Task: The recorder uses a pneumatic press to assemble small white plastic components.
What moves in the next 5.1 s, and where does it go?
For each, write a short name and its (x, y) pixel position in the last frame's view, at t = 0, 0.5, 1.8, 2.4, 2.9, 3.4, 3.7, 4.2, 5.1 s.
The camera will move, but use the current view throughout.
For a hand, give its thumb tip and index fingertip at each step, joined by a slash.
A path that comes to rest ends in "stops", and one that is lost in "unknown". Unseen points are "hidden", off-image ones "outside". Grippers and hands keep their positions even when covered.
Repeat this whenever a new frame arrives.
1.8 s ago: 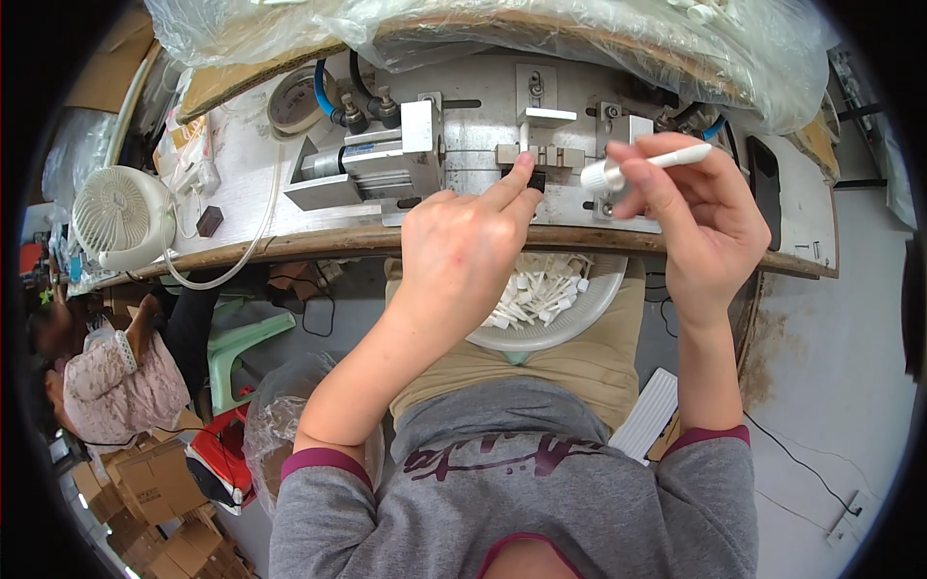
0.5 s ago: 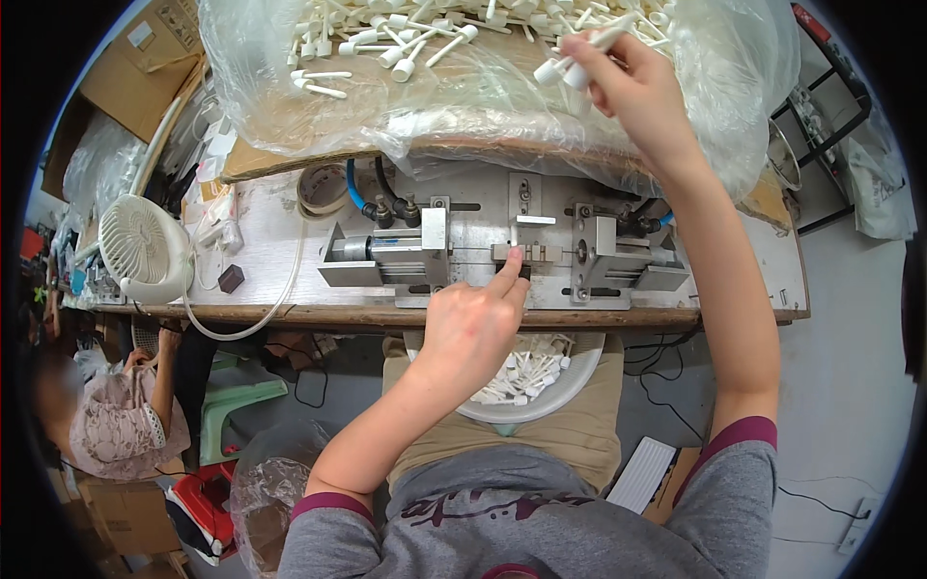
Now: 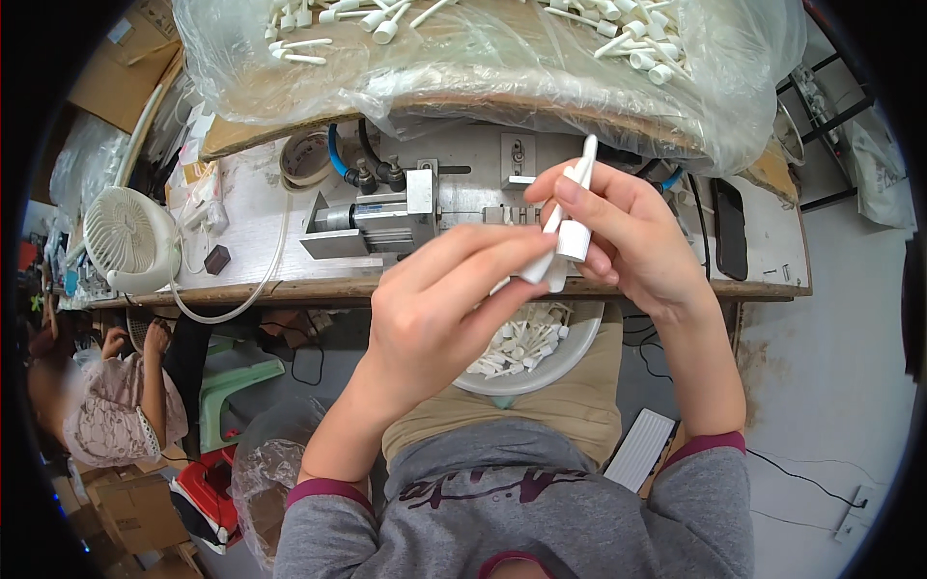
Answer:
white plastic nozzle: (540, 261) (507, 199) hidden hidden hidden hidden hidden hidden hidden
white plastic nozzle: (558, 272) (583, 259) (512, 200) hidden hidden hidden hidden hidden hidden
white plastic nozzle: (578, 210) (627, 226) (631, 89) (507, 211) (508, 232) hidden hidden hidden hidden
white plastic nozzle: hidden hidden hidden hidden hidden (433, 105) (492, 163) (514, 198) (506, 216)
left hand: (526, 281)/(541, 229) (512, 280)/(514, 253) (518, 279)/(515, 255) (410, 36)/(390, 27) (438, 39)/(417, 26) (458, 162)/(455, 108) (497, 225)/(506, 175) (519, 256)/(529, 215) (508, 292)/(511, 268)
right hand: (559, 183)/(543, 203) (631, 181)/(609, 217) (621, 104)/(619, 89) (516, 286)/(517, 264) (515, 236)/(521, 207) (705, 69)/(683, 10) (669, 59)/outside (603, 46)/outside (583, 53)/(573, 20)

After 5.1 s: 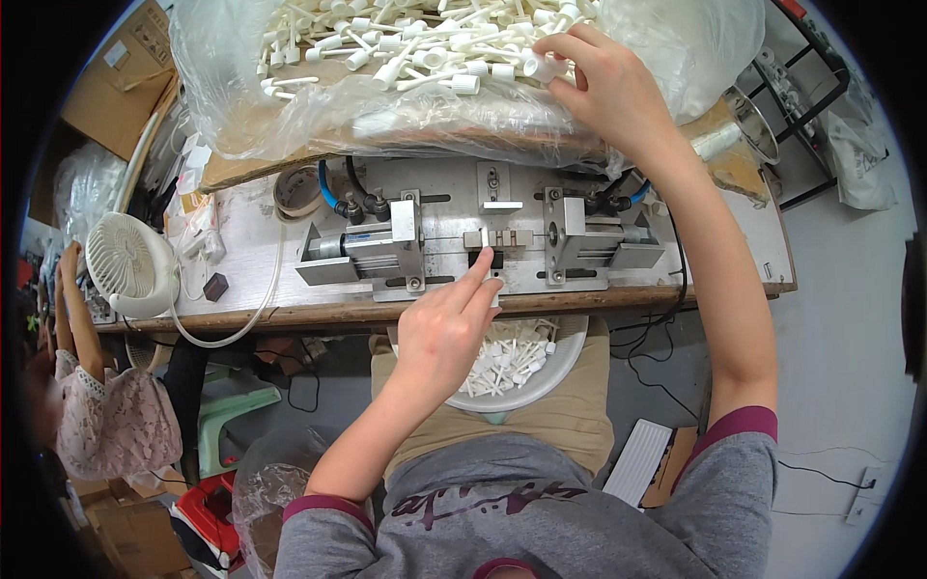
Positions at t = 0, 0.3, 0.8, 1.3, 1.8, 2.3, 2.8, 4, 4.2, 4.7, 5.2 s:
white plastic nozzle: (485, 239) (486, 226) (488, 273) hidden hidden hidden hidden hidden hidden hidden hidden
white plastic nozzle: (539, 65) (601, 15) (530, 235) (483, 227) hidden hidden hidden hidden hidden hidden hidden
white plastic nozzle: hidden hidden hidden hidden (481, 241) (488, 222) (475, 317) hidden hidden hidden hidden
white plastic nozzle: hidden hidden hidden hidden hidden (579, 96) (497, 261) hidden hidden hidden hidden
white plastic nozzle: hidden hidden hidden hidden hidden hidden hidden (485, 223) (487, 222) (487, 296) hidden
white plastic nozzle: hidden hidden hidden hidden hidden hidden hidden (511, 69) (505, 101) (515, 253) (488, 225)
left hand: (492, 309)/(493, 287) (486, 297)/(488, 275) (484, 234)/(479, 200) (482, 89)/(443, 90) (485, 302)/(485, 273) (492, 296)/(490, 272) (487, 69)/(450, 55) (484, 298)/(487, 272) (489, 298)/(489, 272) (450, 97)/(440, 73) (479, 76)/(463, 63)
right hand: (550, 81)/(540, 50) (581, 25)/(574, 21) (532, 280)/(536, 250) (502, 293)/(500, 275) (550, 91)/(575, 77) (554, 108)/(576, 95) (499, 303)/(503, 281) (511, 77)/(509, 63) (511, 122)/(506, 104) (505, 295)/(518, 268) (489, 296)/(493, 278)

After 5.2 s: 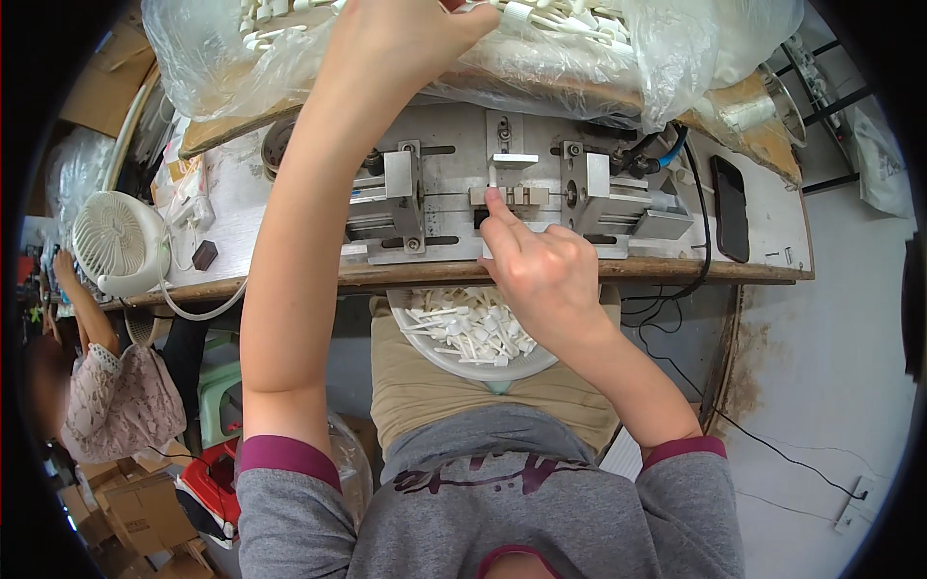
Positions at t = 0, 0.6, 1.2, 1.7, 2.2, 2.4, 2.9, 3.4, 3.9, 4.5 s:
white plastic nozzle: hidden (492, 180) (491, 179) (470, 279) hidden hidden hidden hidden hidden hidden
white plastic nozzle: hidden hidden (654, 9) (541, 164) (537, 296) (487, 214) (488, 181) hidden hidden hidden
white plastic nozzle: hidden hidden (636, 9) (582, 169) (571, 220) (596, 200) (580, 230) (487, 209) (492, 179) hidden
white plastic nozzle: hidden hidden hidden hidden hidden hidden hidden (548, 12) (550, 63) (488, 184)
left hand: (482, 14)/(462, 2) (489, 266)/(494, 236) (493, 261)/(496, 234) (498, 222)/(490, 150) (522, 336)/(536, 271) (487, 283)/(493, 247) (493, 266)/(497, 231) (495, 267)/(495, 231) (501, 264)/(502, 237) (385, 20)/(382, 9)
right hand: (493, 261)/(498, 241) (613, 30)/(604, 16) (634, 10)/outside (593, 140)/(559, 145) (572, 184)/(546, 201) (601, 167)/(574, 167) (574, 181)/(578, 200) (543, 20)/(568, 15) (540, 83)/(549, 62) (502, 267)/(501, 244)

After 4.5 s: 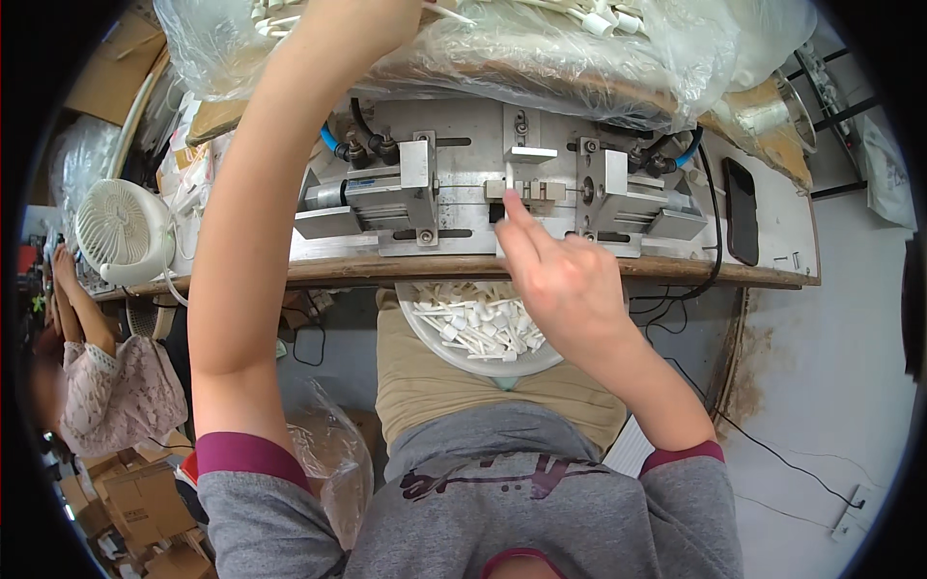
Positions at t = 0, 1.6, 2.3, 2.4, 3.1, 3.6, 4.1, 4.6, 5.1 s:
white plastic nozzle: hidden hidden (514, 178) (513, 173) (486, 280) hidden hidden hidden hidden
white plastic nozzle: hidden (655, 49) (618, 136) (613, 152) (526, 214) (510, 177) (509, 206) hidden hidden
white plastic nozzle: hidden hidden hidden hidden hidden (492, 52) (474, 165) (502, 157) (514, 177)
white plastic nozzle: hidden hidden hidden hidden hidden hidden hidden (546, 6) (595, 41)
left hand: (414, 9)/outside (522, 229)/(514, 161) (509, 257)/(518, 226) (510, 254)/(518, 223) (433, 5)/outside (490, 73)/(489, 31) (467, 233)/(481, 177) (501, 242)/(504, 214) (507, 257)/(516, 230)
right hand: (519, 262)/(521, 239) (641, 37)/(612, 46) (620, 174)/(617, 133) (612, 196)/(605, 144) (533, 267)/(536, 246) (519, 263)/(518, 237) (520, 241)/(529, 222) (533, 24)/(559, 3) (584, 65)/(591, 36)

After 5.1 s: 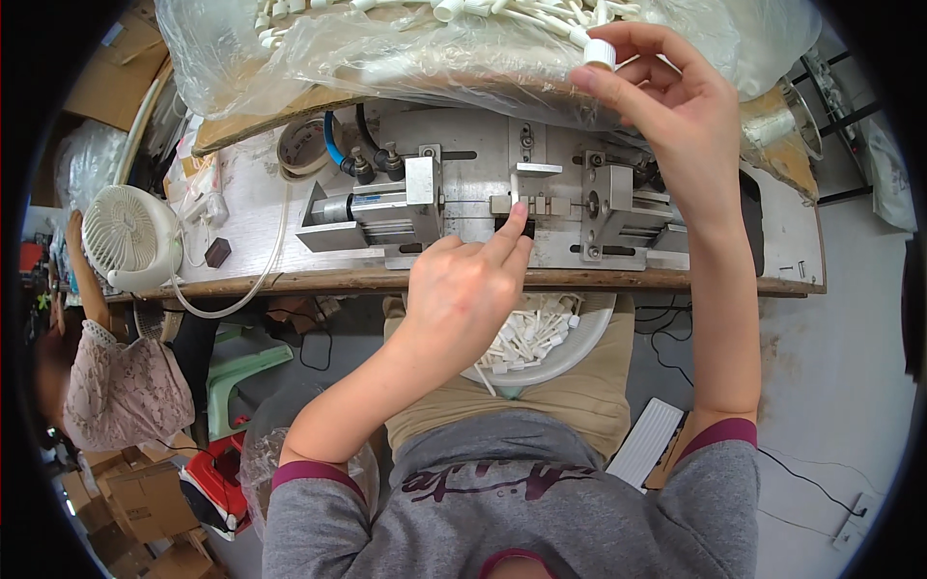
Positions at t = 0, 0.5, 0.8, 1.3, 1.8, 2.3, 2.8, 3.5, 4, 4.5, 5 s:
white plastic nozzle: (516, 191) (511, 186) (499, 259) hidden hidden hidden hidden hidden hidden hidden hidden
white plastic nozzle: (595, 51) (583, 176) (526, 235) (513, 205) (512, 215) hidden hidden hidden hidden hidden hidden
white plastic nozzle: hidden hidden hidden hidden (556, 87) (517, 201) (514, 210) (517, 185) hidden hidden hidden
white plastic nozzle: hidden hidden hidden hidden hidden hidden (567, 36) (586, 32) (517, 212) (512, 184) hidden
left hand: (510, 271)/(519, 244) (511, 276)/(516, 243) outside outside (545, 139)/(572, 87) (504, 275)/(515, 244) (502, 287)/(511, 260) (512, 272)/(516, 244) (480, 14)/outside (460, 22)/(459, 9) (522, 283)/(527, 254)
right hand: (585, 77)/(592, 45) (573, 228)/(585, 187) (539, 287)/(535, 263) (524, 281)/(517, 257) (524, 268)/(525, 255) (604, 37)/(622, 21) (585, 41)/(591, 38) (582, 57)/(581, 39) (520, 281)/(522, 255) (515, 266)/(517, 234) outside

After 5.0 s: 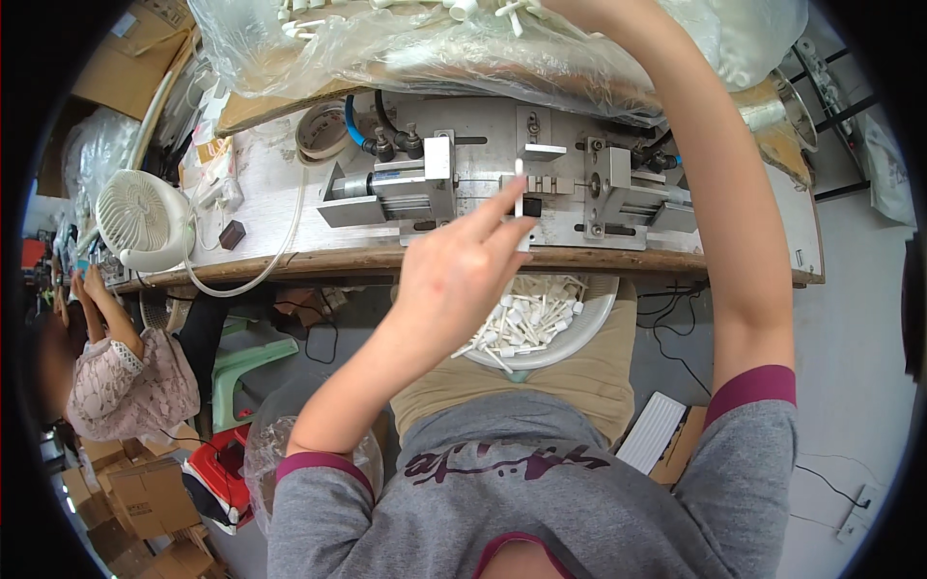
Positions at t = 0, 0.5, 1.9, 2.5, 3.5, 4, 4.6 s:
white plastic nozzle: (520, 195) (514, 170) hidden hidden hidden hidden hidden
white plastic nozzle: hidden hidden hidden hidden (520, 80) (513, 186) (508, 182)
bunch of white plastic nozzles: hidden hidden hidden hidden (602, 3) (578, 22) (586, 169)
left hand: (520, 257)/(524, 229) (514, 248)/(515, 225) (457, 34)/(439, 27) (509, 247)/(514, 222) (526, 129)/(516, 73) (521, 256)/(519, 229) (524, 259)/(524, 215)
right hand: outside (544, 11)/outside (568, 70)/(570, 49) (555, 9)/outside outside (616, 7)/(603, 12) (583, 223)/(572, 181)

